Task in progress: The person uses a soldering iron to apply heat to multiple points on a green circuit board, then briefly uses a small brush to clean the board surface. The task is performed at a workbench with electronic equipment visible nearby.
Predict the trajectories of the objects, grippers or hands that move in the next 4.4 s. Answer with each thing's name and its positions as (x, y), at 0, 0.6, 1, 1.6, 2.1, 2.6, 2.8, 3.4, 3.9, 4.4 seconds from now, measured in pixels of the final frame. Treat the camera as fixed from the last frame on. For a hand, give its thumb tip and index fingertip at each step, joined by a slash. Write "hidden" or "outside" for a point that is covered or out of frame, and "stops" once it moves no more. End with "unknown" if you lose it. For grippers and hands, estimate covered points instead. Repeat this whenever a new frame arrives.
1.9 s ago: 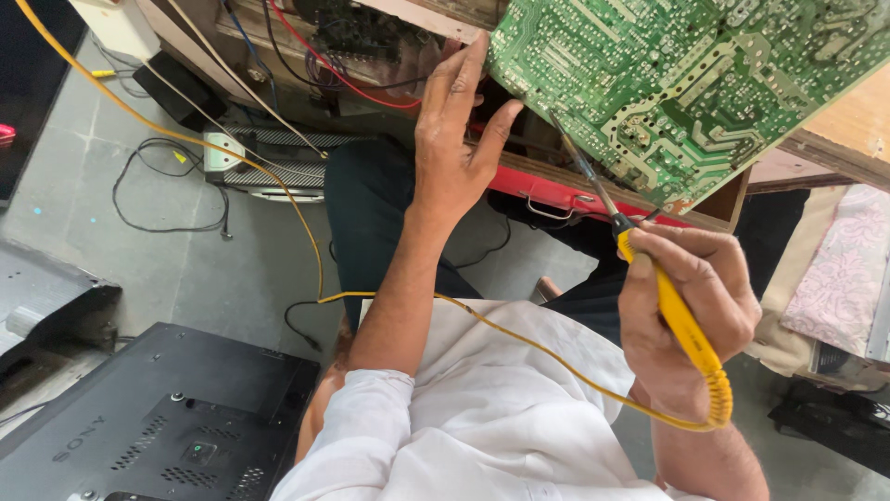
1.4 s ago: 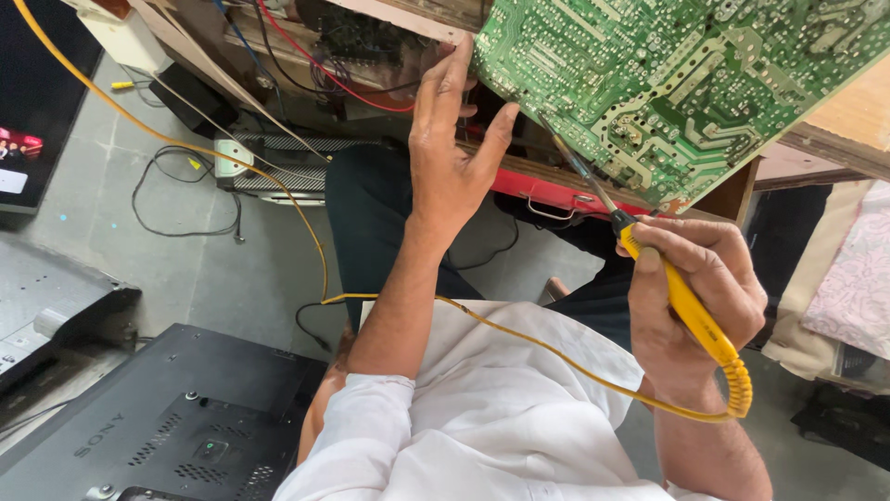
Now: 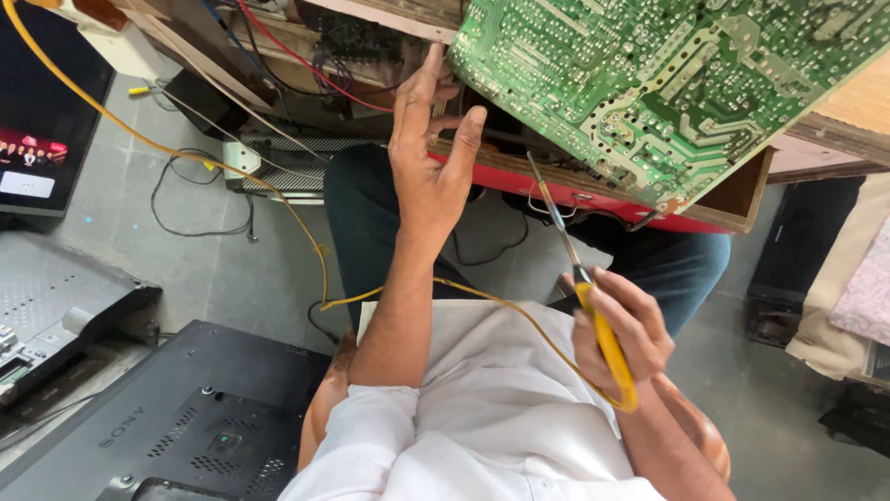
yellow soldering iron: (585, 295) (601, 258) (603, 257) (606, 254) (599, 250) (558, 264) (554, 267) stops
left hand: (485, 111)/(439, 56) (494, 114)/(434, 51) (494, 116)/(431, 52) (499, 116)/(435, 43) (496, 115)/(433, 44) (489, 112)/(427, 39) (485, 113)/(426, 42) (483, 117)/(427, 50) stops
right hand: (585, 300)/(597, 293) (606, 271)/(613, 240) (607, 274)/(615, 243) (614, 269)/(619, 238) (605, 266)/(613, 234) (548, 268)/(560, 254) (539, 273)/(548, 256) stops

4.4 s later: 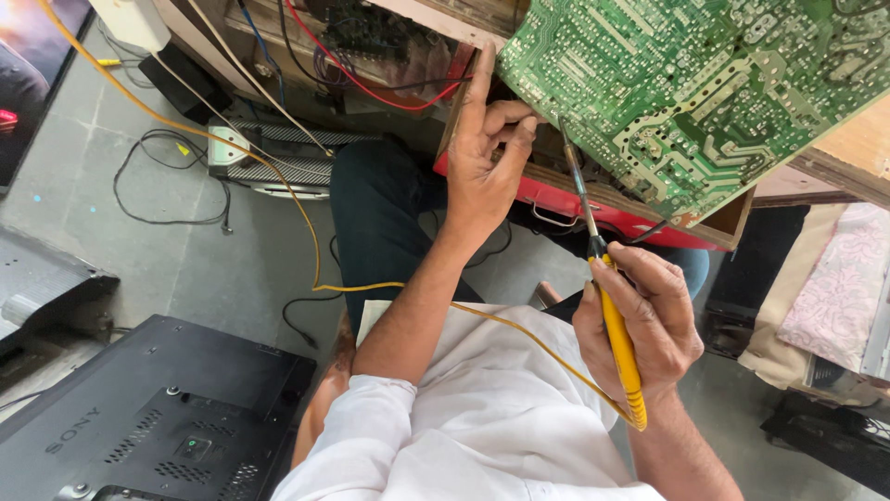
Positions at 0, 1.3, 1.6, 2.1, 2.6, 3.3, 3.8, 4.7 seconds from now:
left hand: (532, 124)/(484, 57) (528, 124)/(484, 56) (528, 126)/(484, 58) (530, 126)/(488, 58) (528, 126)/(491, 60) (536, 127)/(538, 104) (546, 131)/(556, 121) (549, 129)/(561, 120)

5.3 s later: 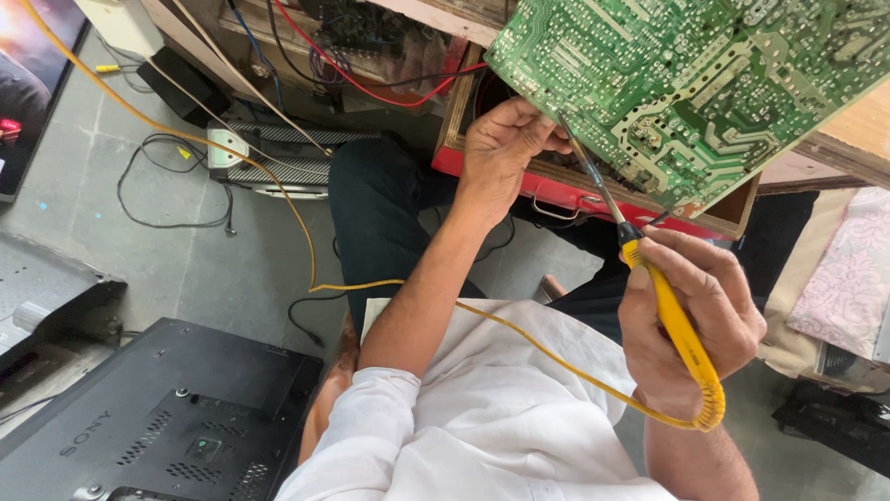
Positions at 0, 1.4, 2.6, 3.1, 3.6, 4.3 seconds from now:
yellow soldering iron: (645, 266) (664, 247) (674, 235) (674, 230) (672, 236) (674, 280)
left hand: (546, 122)/(560, 116) (546, 117)/(554, 105) (568, 117)/(491, 13) (562, 110)/(492, 1) (554, 112)/(503, 12) (454, 163)/(441, 114)
right hand: (641, 262)/(649, 249) (678, 250)/(675, 231) (692, 239)/(679, 222) (696, 233)/(680, 216) (693, 244)/(684, 223) (706, 283)/(680, 261)

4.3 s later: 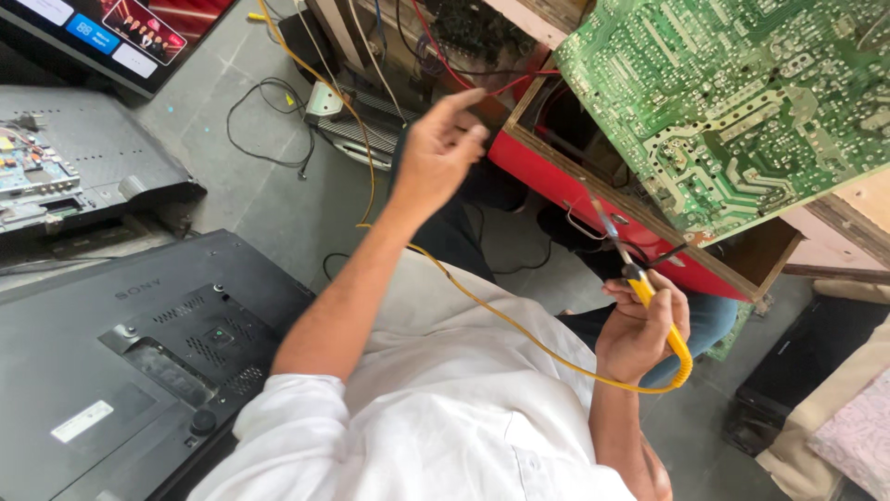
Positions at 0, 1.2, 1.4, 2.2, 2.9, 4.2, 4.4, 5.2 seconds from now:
yellow soldering iron: (642, 289) (774, 398) (793, 401) outside (825, 354) (751, 358) (687, 347) (587, 292)
wooden drawer with red front: (609, 216) (609, 216) (609, 216) (608, 233) (598, 242) (530, 92) stops
left hand: (480, 131)/(481, 89) (600, 166)/(612, 149) (614, 180)/(628, 163) (607, 222)/(620, 203) (595, 227)/(583, 205) (622, 134)/(622, 117) (596, 150)/(603, 144) (572, 134)/(584, 126)
right hand: (669, 298)/(654, 276) (832, 423)/(789, 406) (854, 439)/(803, 409) (836, 383)/(887, 372) (733, 318)/(784, 332) (699, 399)/(783, 370) (659, 388)/(696, 344) (577, 287)/(604, 278)

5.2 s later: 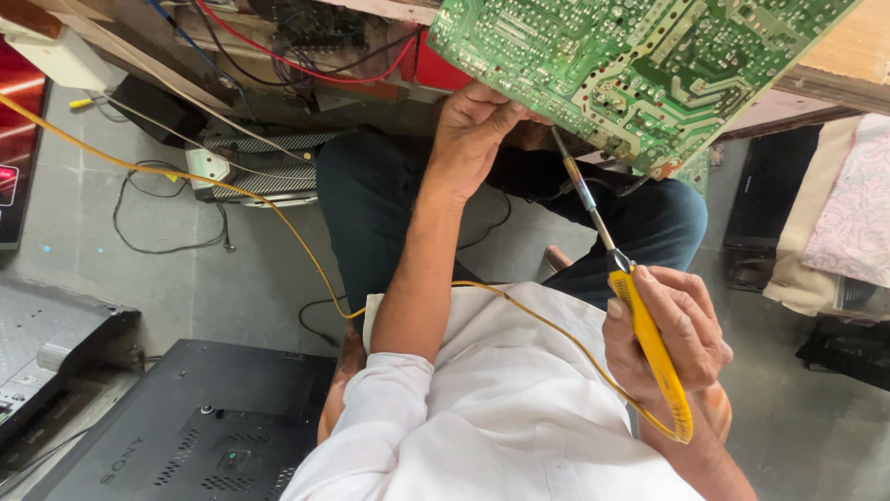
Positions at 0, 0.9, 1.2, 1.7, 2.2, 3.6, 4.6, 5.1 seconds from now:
yellow soldering iron: (627, 289) (589, 256) (589, 253) (586, 253) (576, 246) (603, 234) (562, 241) (565, 245)
left hand: (520, 106)/(529, 92) (511, 100)/(523, 89) (509, 99)/(520, 90) (511, 103)/(518, 91) (508, 99)/(516, 87) (491, 94)/(511, 92) (498, 96)/(516, 83) (498, 96)/(515, 81)
right hand: (613, 287)/(640, 267) (582, 253)/(598, 235) (580, 251)/(597, 232) (575, 249)/(599, 233) (564, 249)/(587, 230) (593, 223)/(615, 206) (550, 234)/(563, 208) (556, 237)/(567, 212)

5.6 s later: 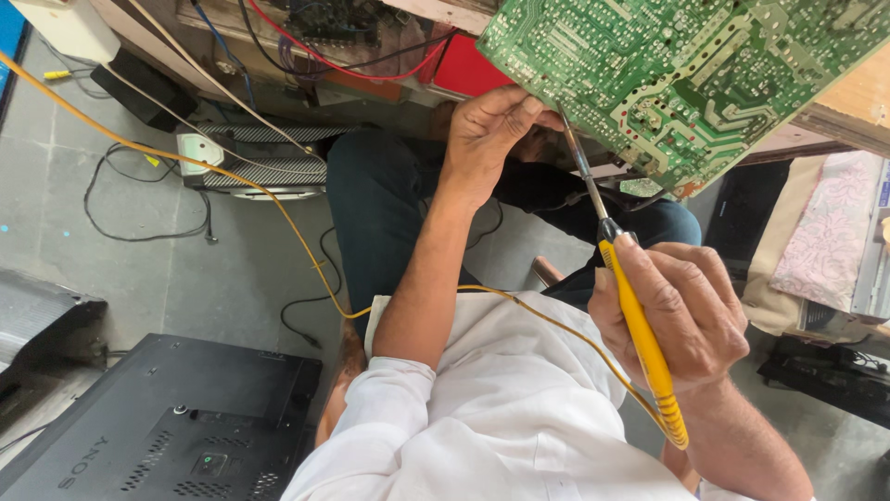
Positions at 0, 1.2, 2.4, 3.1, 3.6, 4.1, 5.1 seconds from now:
yellow soldering iron: (617, 264) (843, 256) (646, 276) (631, 261) stops
right hand: (606, 259)/(625, 236) outside/(838, 236) (635, 275)/(657, 263) (614, 253)/(635, 242) (612, 258)/(636, 244) (612, 257)/(632, 243) (617, 248)/(635, 237)

